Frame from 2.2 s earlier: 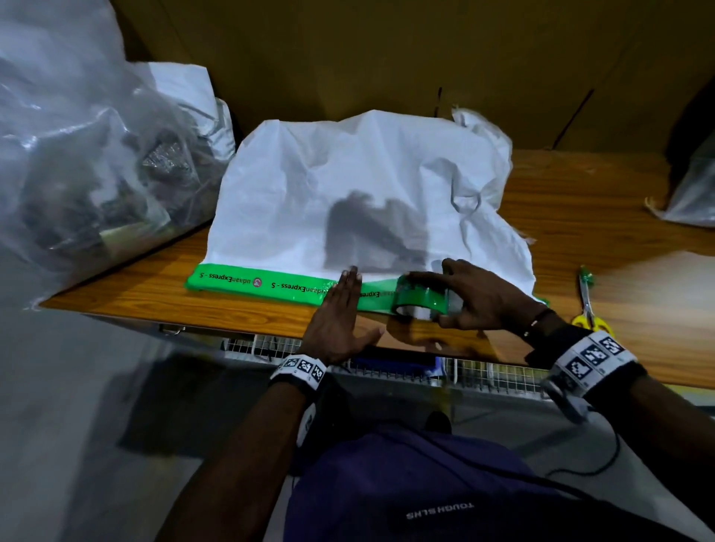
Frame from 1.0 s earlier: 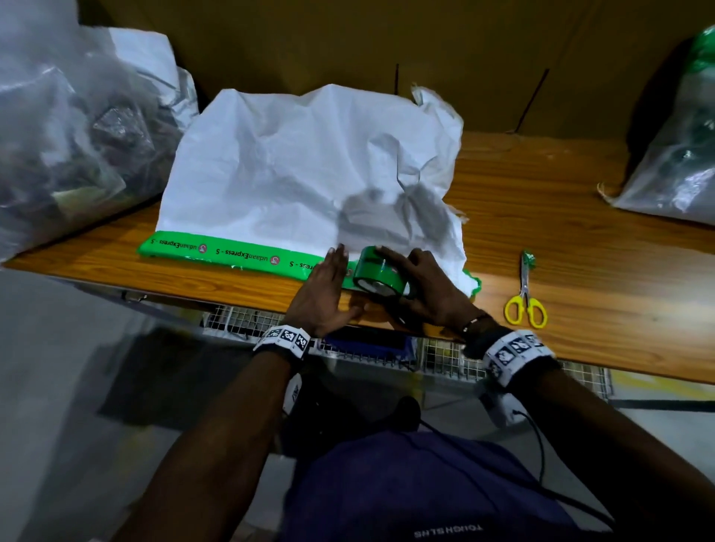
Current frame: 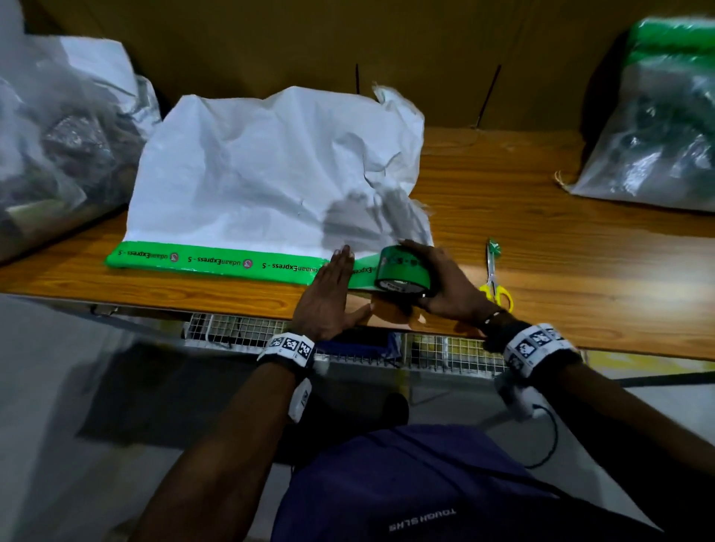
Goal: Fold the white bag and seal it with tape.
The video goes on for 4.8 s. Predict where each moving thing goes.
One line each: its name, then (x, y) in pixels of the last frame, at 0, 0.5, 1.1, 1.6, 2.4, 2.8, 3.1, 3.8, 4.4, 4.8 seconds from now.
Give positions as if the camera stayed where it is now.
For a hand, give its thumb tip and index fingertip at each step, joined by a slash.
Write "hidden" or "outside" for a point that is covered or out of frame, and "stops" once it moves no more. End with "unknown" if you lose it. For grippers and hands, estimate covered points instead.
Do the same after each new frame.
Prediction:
green tape roll: (404, 272) (395, 271) (426, 272) (442, 276) (449, 268) (462, 266) (469, 268) (474, 266) (446, 264) (458, 259)
left hand: (372, 305)/(350, 253) (379, 305)/(357, 253) (398, 307)/(375, 255) (425, 311)/(405, 257) (397, 303)/(378, 253) (400, 302)/(381, 253) (439, 312)/(423, 262) (419, 307)/(403, 266) (408, 309)/(402, 264) (422, 312)/(405, 264)
right hand: (403, 296)/(402, 241) (402, 286)/(394, 237) (433, 287)/(423, 237) (442, 290)/(437, 247) (456, 279)/(434, 246) (467, 282)/(442, 244) (463, 287)/(449, 253) (465, 294)/(465, 241) (450, 293)/(443, 237) (471, 273)/(452, 237)

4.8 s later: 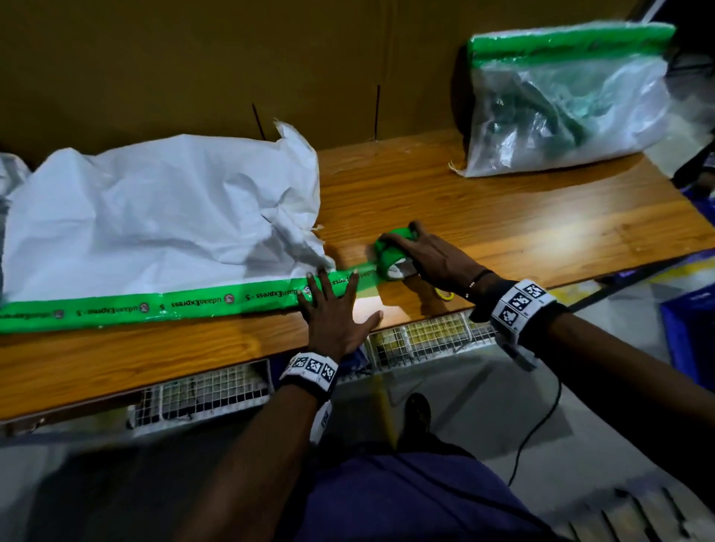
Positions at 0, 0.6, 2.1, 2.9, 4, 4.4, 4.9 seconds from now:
green tape roll: (397, 254) (419, 247) (411, 251) stops
yellow-handled scissors: (442, 291) (442, 291) (448, 299) (392, 312) (380, 294) (383, 294) (378, 291)
left hand: (380, 310)/(352, 272) (416, 288)/(386, 259) (352, 301)/(356, 281) (354, 291)/(352, 280) (351, 289)/(349, 287) (347, 300)/(346, 295) (329, 309)/(324, 302)
right hand: (411, 262)/(386, 236) (430, 254)/(397, 234) (453, 318)/(462, 310) (391, 310)/(393, 322) (376, 291)/(380, 306) (395, 308)/(402, 302) (361, 299)/(368, 317)

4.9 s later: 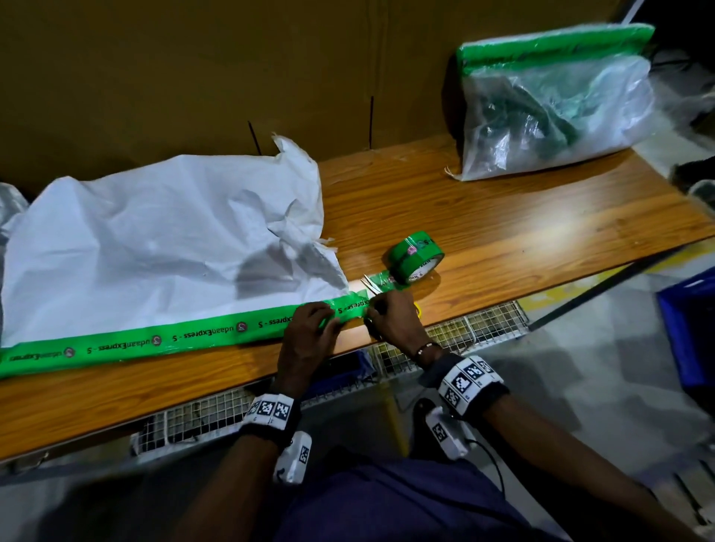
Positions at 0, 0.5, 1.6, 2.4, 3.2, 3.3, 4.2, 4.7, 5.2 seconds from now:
white woven bag: (165, 251) (161, 253) (163, 255) (184, 255) (184, 255) (184, 255) (187, 253) (176, 243) (163, 235)
left hand: (337, 321)/(331, 314) (334, 323)/(332, 318) (315, 323)/(316, 311) (299, 340)/(286, 303) (196, 371)/(204, 330) (187, 373)/(199, 332) (130, 365)/(136, 345) (116, 320)/(117, 297) (51, 209)/(43, 182)
right hand: (369, 308)/(377, 326) (366, 298)/(371, 300) (353, 337)/(353, 328) (323, 341)/(325, 295) (294, 349)/(306, 311) (285, 346)/(300, 310) (207, 347)/(215, 330) (180, 288)/(196, 288) (116, 184)/(100, 165)

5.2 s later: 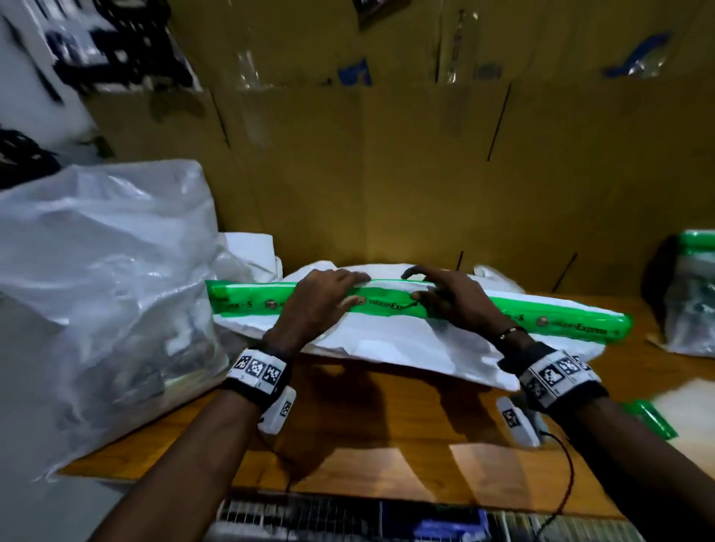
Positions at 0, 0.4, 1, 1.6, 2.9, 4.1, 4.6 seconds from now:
white woven bag: (397, 330) (407, 311) (385, 316) (390, 316) (392, 337) (459, 304) (460, 304)
left hand: (361, 297)/(365, 278) (305, 272)/(316, 257) (277, 273)/(295, 253) (226, 253)/(221, 239) (268, 278)/(272, 272) (453, 141)/(434, 140) (386, 262)/(359, 226)
right hand: (414, 291)/(407, 276) (423, 264)/(408, 252) (349, 261)/(330, 246) (354, 257)/(337, 246) (416, 300)/(405, 274) (474, 157)/(477, 123) (456, 186)/(457, 166)

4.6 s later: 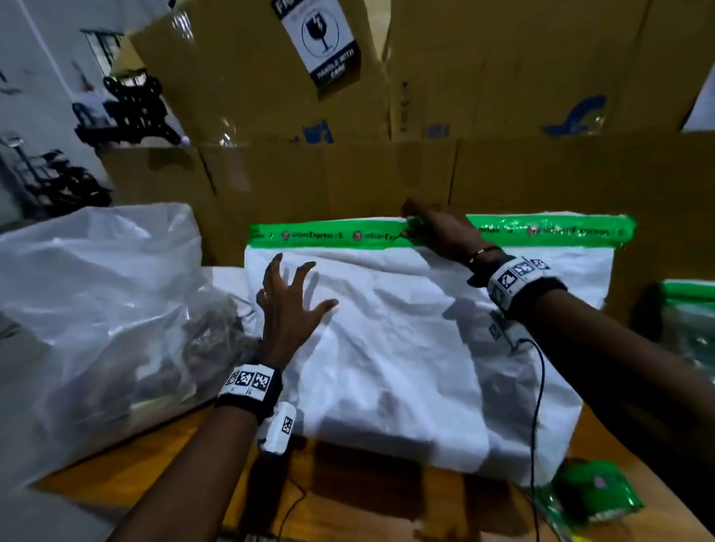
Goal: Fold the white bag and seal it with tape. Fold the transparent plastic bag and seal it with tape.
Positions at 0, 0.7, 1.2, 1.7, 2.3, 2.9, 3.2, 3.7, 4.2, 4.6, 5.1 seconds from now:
white woven bag: (425, 346) (417, 404) (430, 393) (499, 310) (518, 351) (516, 370) (521, 367) (521, 367) (520, 334) stops
left hand: (336, 303)/(313, 269) (344, 347)/(320, 301) (331, 328)/(327, 302) (462, 297)/(432, 250) (551, 360)/(509, 284) (527, 369)/(496, 306) (586, 364)/(549, 327) (569, 353)/(532, 327) (523, 394)/(511, 386) (386, 482)/(387, 472) (72, 451)/(59, 442)
right hand: (405, 234)/(407, 216) (468, 340)/(493, 321) (529, 329)/(524, 317) (695, 285)/outside (667, 390)/(697, 307) (652, 389)/(670, 321) (611, 371)/(616, 337) (610, 367)/(610, 343) (617, 394)/(604, 378) (508, 444)/(495, 437) (242, 379)/(237, 365)

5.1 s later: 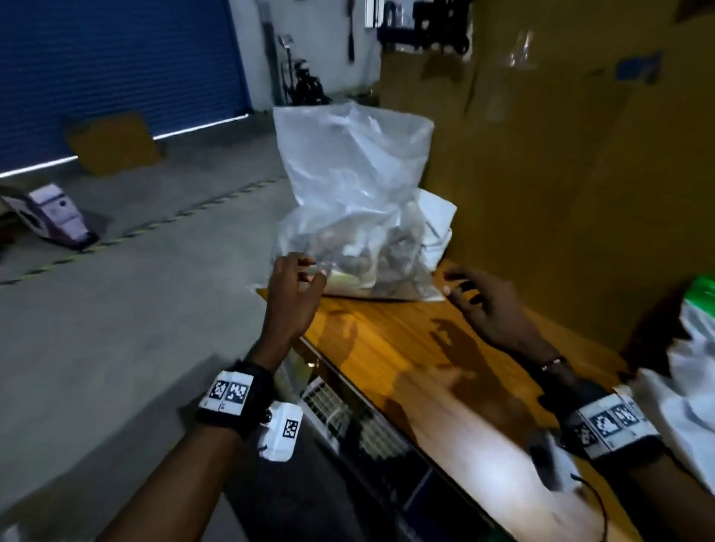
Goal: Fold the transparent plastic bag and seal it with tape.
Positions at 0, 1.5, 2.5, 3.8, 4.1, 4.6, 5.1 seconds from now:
large transparent plastic bag of items: (355, 207) (342, 194) (530, 246) (538, 236) (545, 240) (584, 157) (521, 266)
left hand: (319, 272)/(314, 262) (301, 78)/(307, 61) (465, 68)/(474, 57) (431, 59)/(438, 56) (437, 61)/(442, 58) outside (397, 187)/(394, 161)
right hand: (446, 286)/(444, 273) (455, 97)/(458, 83) outside outside outside outside outside

